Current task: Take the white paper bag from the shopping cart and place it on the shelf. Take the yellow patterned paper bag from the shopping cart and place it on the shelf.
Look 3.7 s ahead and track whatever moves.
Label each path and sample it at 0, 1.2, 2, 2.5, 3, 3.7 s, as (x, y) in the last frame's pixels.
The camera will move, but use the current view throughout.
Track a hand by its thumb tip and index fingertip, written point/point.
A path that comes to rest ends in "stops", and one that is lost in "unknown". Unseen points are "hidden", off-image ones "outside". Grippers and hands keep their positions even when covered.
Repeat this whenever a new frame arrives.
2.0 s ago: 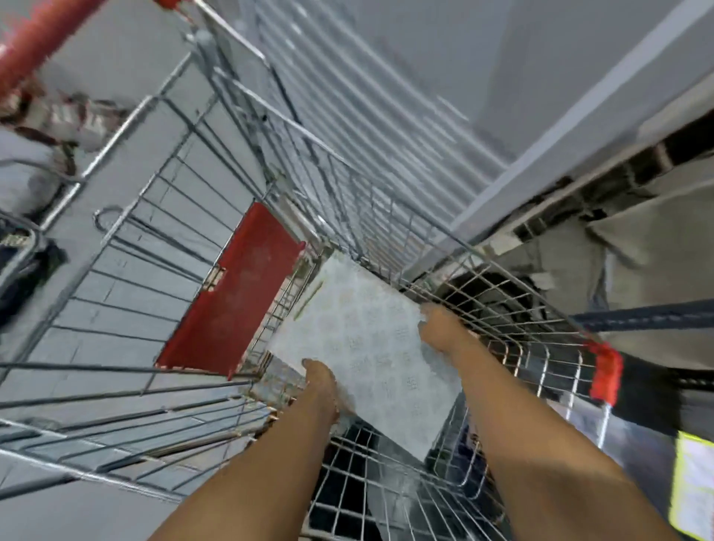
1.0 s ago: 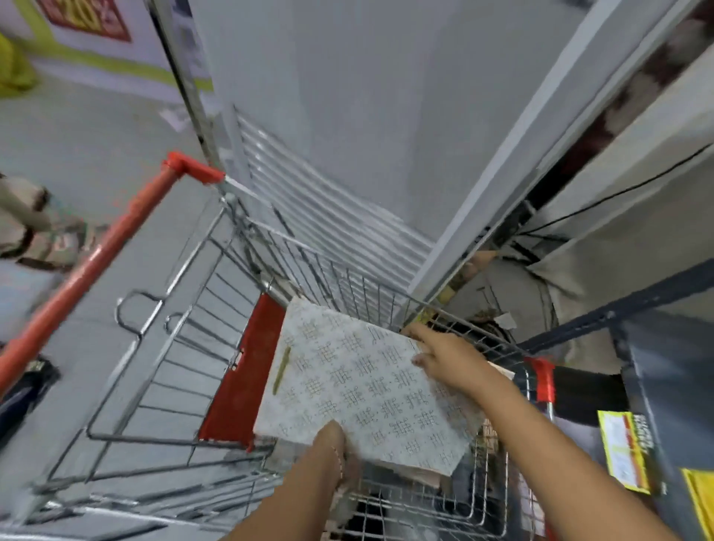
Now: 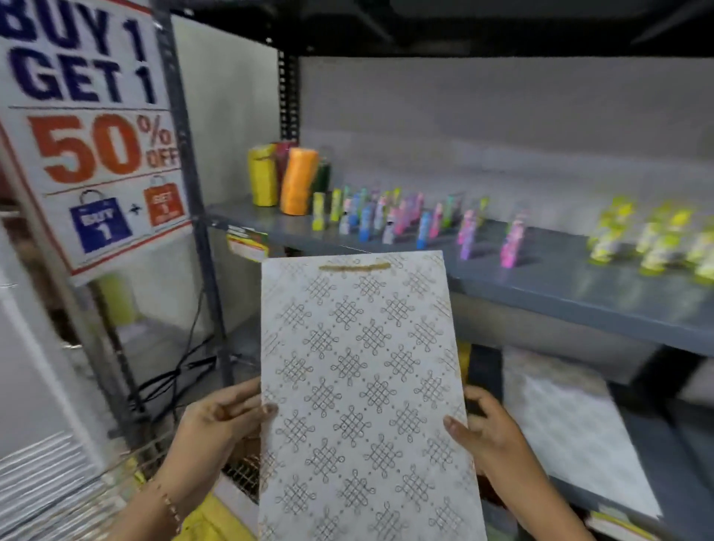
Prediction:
white paper bag with gold knot pattern: (363, 407) (508, 475) (583, 412) (580, 416) (579, 415) hidden
left hand: (279, 415)/(282, 386) (437, 461)/(438, 448) (526, 396)/(516, 390) (518, 407)/(516, 398) (517, 401)/(506, 397) (170, 508)/(189, 499)
right hand: (441, 429)/(444, 397) (581, 526)/(580, 506) (643, 454)/(642, 439) (637, 468)/(639, 455) (636, 469)/(637, 453) (328, 397)/(313, 386)

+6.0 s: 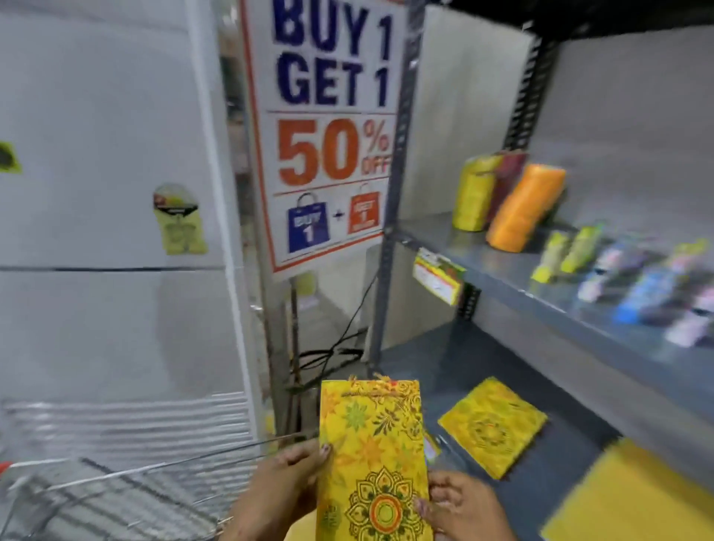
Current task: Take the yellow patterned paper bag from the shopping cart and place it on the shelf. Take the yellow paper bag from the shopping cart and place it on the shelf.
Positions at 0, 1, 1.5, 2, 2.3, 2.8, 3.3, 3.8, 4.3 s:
small yellow floral patterned paper bag: (373, 469) (511, 408) (501, 423) stops
plain yellow paper bag: outside outside outside outside outside outside outside outside (291, 528)
left hand: (334, 463)/(343, 462) (466, 399)/(474, 390) (462, 409)/(472, 401) (459, 411)/(470, 405) (462, 408)/(464, 401) (261, 533)/(280, 533) outside outside outside
right hand: (419, 507)/(406, 496) (529, 445)/(530, 439) (514, 456)/(517, 449) (514, 461)/(516, 453) (519, 457)/(526, 452) (387, 431)/(376, 420) (303, 518)/(297, 514) (285, 527)/(285, 515) (317, 460)/(312, 450)

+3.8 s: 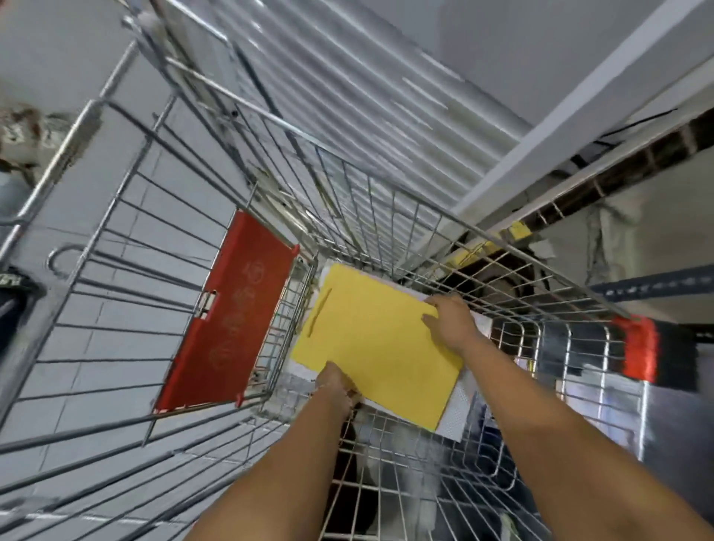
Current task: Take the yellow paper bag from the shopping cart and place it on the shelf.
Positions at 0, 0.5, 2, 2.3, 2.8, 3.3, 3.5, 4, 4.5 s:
plain yellow paper bag: (379, 345) (474, 370) hidden hidden outside outside outside outside outside
left hand: (340, 374)/(354, 372) (374, 363)/(384, 378) unknown
right hand: (421, 316)/(426, 301) (613, 385)/(611, 356) unknown

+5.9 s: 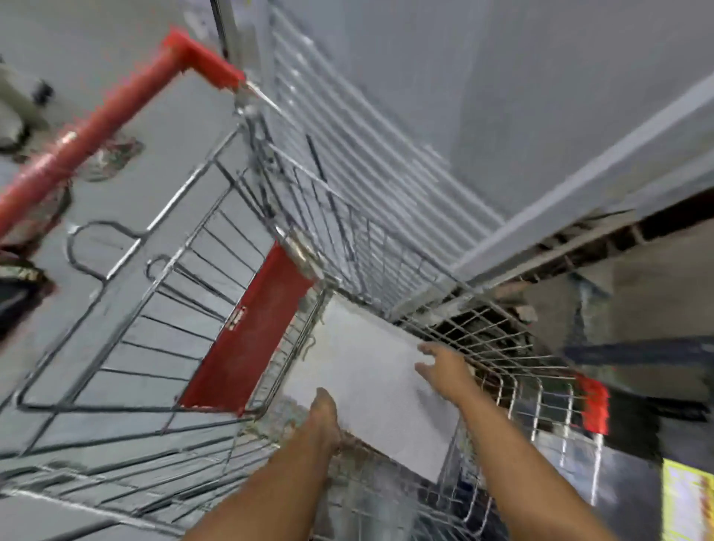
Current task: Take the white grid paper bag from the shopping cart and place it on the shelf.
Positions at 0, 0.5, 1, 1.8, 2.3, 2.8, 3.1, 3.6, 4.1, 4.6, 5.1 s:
white fine-grid paper bag: (374, 382) (368, 387) (368, 374) hidden hidden hidden hidden hidden outside hidden hidden
right hand: (417, 365)/(420, 348) (400, 359)/(408, 336) (435, 354)/(426, 342) unknown

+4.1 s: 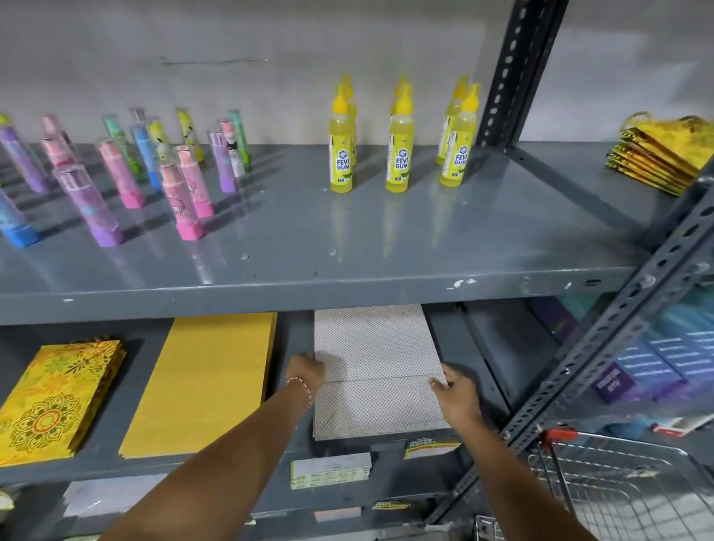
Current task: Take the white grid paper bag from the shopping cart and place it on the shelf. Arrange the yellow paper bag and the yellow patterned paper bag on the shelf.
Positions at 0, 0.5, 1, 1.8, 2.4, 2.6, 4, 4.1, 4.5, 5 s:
white fine-grid paper bag: (377, 366) (377, 366) (378, 361) (375, 360) (371, 358) (370, 357) (390, 350) stops
left hand: (313, 367)/(326, 369) (350, 437)/(308, 378) (344, 443)/(323, 402) (330, 437)/(314, 405) (321, 443)/(308, 406) (325, 443)/(310, 407) (133, 472)/(140, 426) (136, 471)/(140, 427) (136, 468)/(144, 429) (114, 457)/(110, 386)
right hand: (429, 385)/(438, 372) (423, 433)/(431, 378) (439, 435)/(434, 393) (436, 429)/(433, 397) (427, 421)/(428, 398) (428, 424)/(427, 400) (236, 453)/(249, 407) (238, 452)/(252, 406) (244, 449)/(256, 407) (229, 447)/(246, 389)

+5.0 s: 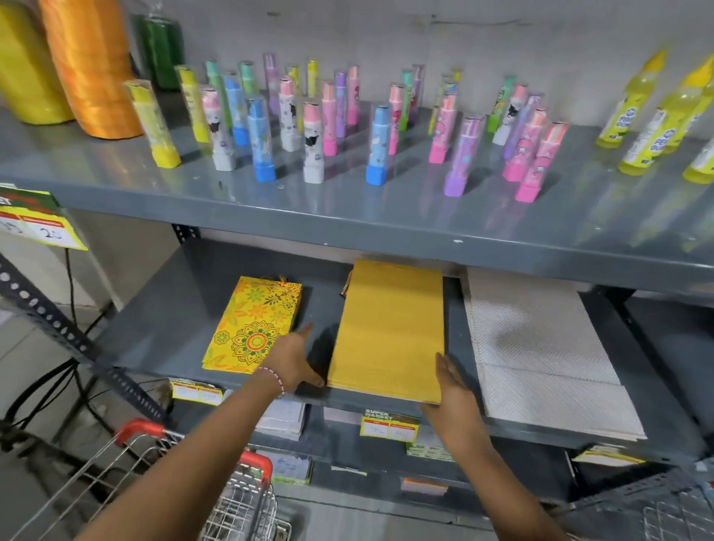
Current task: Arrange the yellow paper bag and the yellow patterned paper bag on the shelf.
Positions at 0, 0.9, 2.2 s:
left hand: (325, 386)/(312, 323) (203, 383)/(213, 352) (207, 379)/(212, 348)
right hand: (421, 403)/(437, 353) (262, 373)/(273, 344) (259, 377)/(274, 347)

